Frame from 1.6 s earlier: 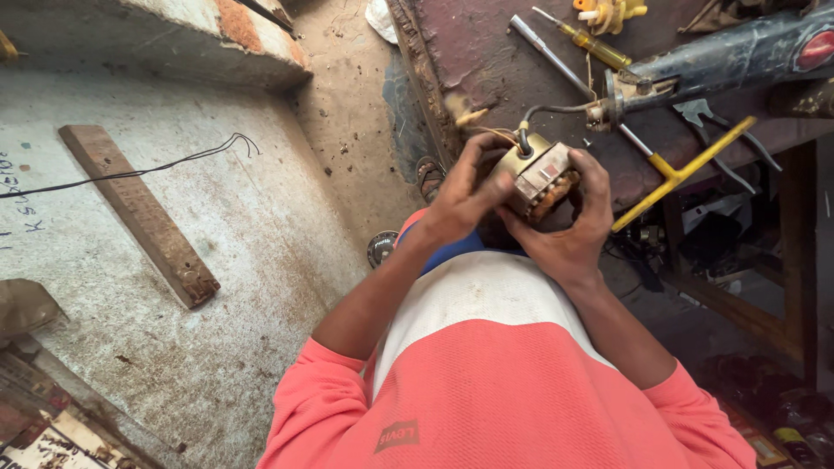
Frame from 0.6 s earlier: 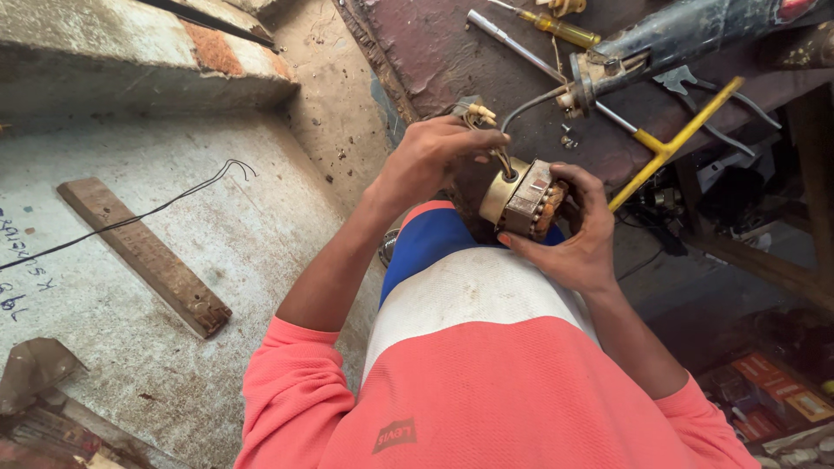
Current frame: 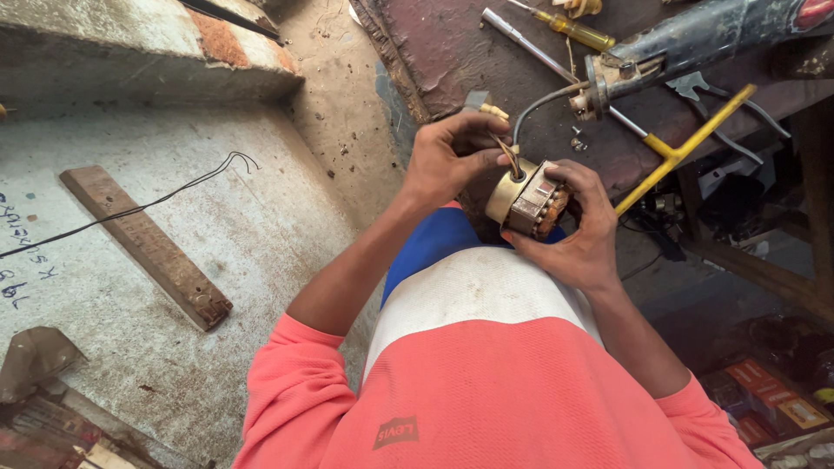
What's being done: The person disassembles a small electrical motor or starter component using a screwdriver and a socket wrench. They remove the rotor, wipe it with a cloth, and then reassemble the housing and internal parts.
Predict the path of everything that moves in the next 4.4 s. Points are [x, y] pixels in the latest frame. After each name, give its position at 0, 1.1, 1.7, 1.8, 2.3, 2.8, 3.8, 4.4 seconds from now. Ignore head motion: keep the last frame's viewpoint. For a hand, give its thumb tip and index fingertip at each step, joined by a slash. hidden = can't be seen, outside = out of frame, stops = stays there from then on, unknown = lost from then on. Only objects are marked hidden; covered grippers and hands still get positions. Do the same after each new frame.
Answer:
motor wire bundle with grey capacitor: [489, 111] [483, 111] [519, 108] [523, 132] hidden hidden hidden hidden
left hand: [504, 156]/[505, 125] [520, 158]/[520, 117] [543, 96]/[525, 69] [522, 176]/[540, 117] [480, 148]/[515, 128] [494, 162]/[508, 150] [491, 156]/[498, 156] [493, 160]/[499, 154]
right hand: [506, 233]/[546, 169] [506, 233]/[545, 172] [505, 230]/[555, 164] [505, 229]/[560, 159] [515, 230]/[564, 155] [516, 229]/[546, 160] stops

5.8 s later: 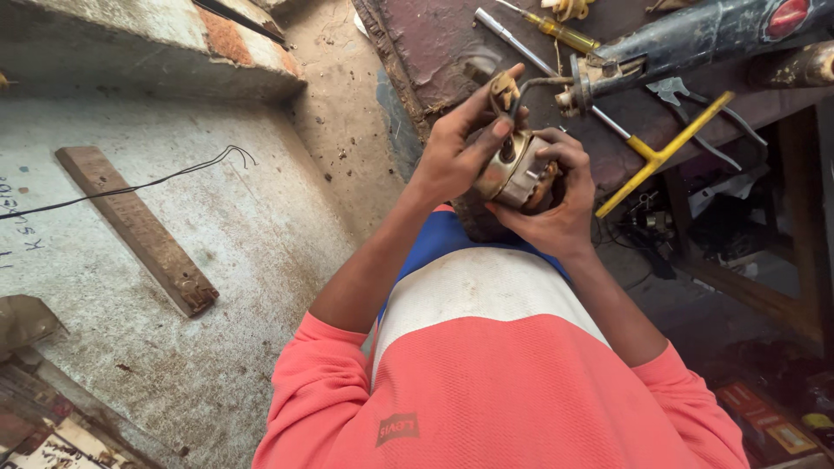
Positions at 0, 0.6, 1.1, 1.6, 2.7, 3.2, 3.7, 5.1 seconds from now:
brass-coloured round motor end cover: [503, 165] [504, 175] [493, 185] [496, 170] [493, 166] [495, 157] [495, 136] [491, 123]
motor stator with copper windings: [532, 177] [536, 190] [524, 204] [517, 194] [522, 189] [523, 181] [524, 175] [512, 170]
motor wire bundle with grey capacitor: [503, 91] [474, 140] [512, 118] [556, 93] hidden hidden [535, 113] [530, 104]
left hand: [509, 131]/[510, 73] [497, 224]/[520, 102] [490, 218]/[512, 134] [496, 214]/[509, 123] [507, 211]/[497, 121] [520, 200]/[489, 112] [520, 187]/[500, 92] [512, 147]/[495, 101]
right hand: [490, 206]/[541, 154] [511, 226]/[546, 169] [551, 164]/[528, 156] [544, 178]/[527, 161] [535, 167]/[531, 163] [564, 148]/[532, 137] [539, 133]/[532, 115] [542, 109]/[524, 85]

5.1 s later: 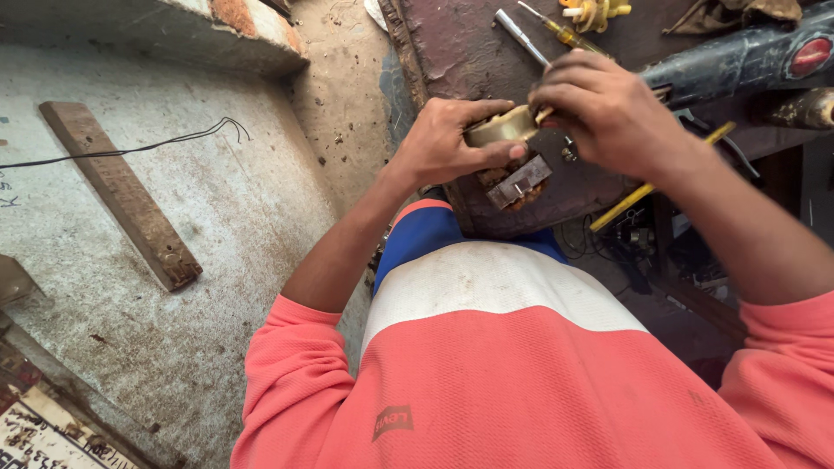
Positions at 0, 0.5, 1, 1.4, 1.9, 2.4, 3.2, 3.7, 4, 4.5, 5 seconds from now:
brass-coloured round motor end cover: [502, 128] [500, 131] [503, 137] [501, 118] [512, 97] [558, 92] [546, 135] [547, 130] [547, 143] [550, 150] [540, 165]
motor stator with copper windings: [516, 180] [516, 180] [524, 177] [527, 175] [524, 173] [522, 133] [492, 105] [481, 109] [491, 107] [489, 114] [498, 91]
motor wire bundle with grey capacitor: [543, 113] [571, 113] stops
left hand: [521, 154]/[507, 106] [484, 174]/[469, 152] [484, 165]/[467, 127] [473, 118]/[469, 101] [474, 98]/[496, 87] [529, 113]/[533, 34] [513, 155]/[507, 90] [514, 149]/[503, 83] [505, 164]/[508, 108] [502, 162]/[467, 80] [484, 102]/[509, 69]
right hand: [555, 120]/[541, 93] [515, 204]/[564, 155] [494, 195]/[555, 147] [542, 180]/[539, 138] [535, 188]/[539, 127] [483, 155]/[528, 94] [510, 167]/[532, 134] [518, 157]/[529, 142] [575, 162]/[602, 147] [510, 161]/[572, 115] [507, 185]/[553, 132]

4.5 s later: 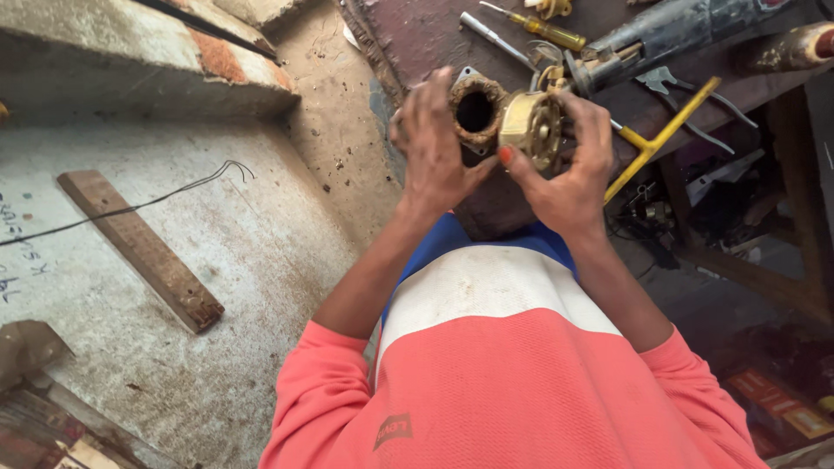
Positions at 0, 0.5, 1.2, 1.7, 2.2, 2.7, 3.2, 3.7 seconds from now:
brass-coloured round motor end cover: [532, 132] [526, 148] [524, 154] [515, 161] [508, 169] stops
motor stator with copper windings: [477, 111] [480, 88] [488, 100] [482, 102] [468, 107] stops
left hand: [500, 155]/[448, 83] [470, 101]/[485, 65] [462, 124]/[497, 80] [463, 148]/[469, 63] [472, 223]/[370, 131] outside/[641, 451] outside outside
right hand: [502, 152]/[555, 95] [505, 175]/[539, 116] [499, 182]/[526, 134] [487, 189]/[524, 140] [543, 214]/[559, 190] [522, 221]/[530, 204] [523, 217]/[533, 203] [524, 214]/[534, 199]

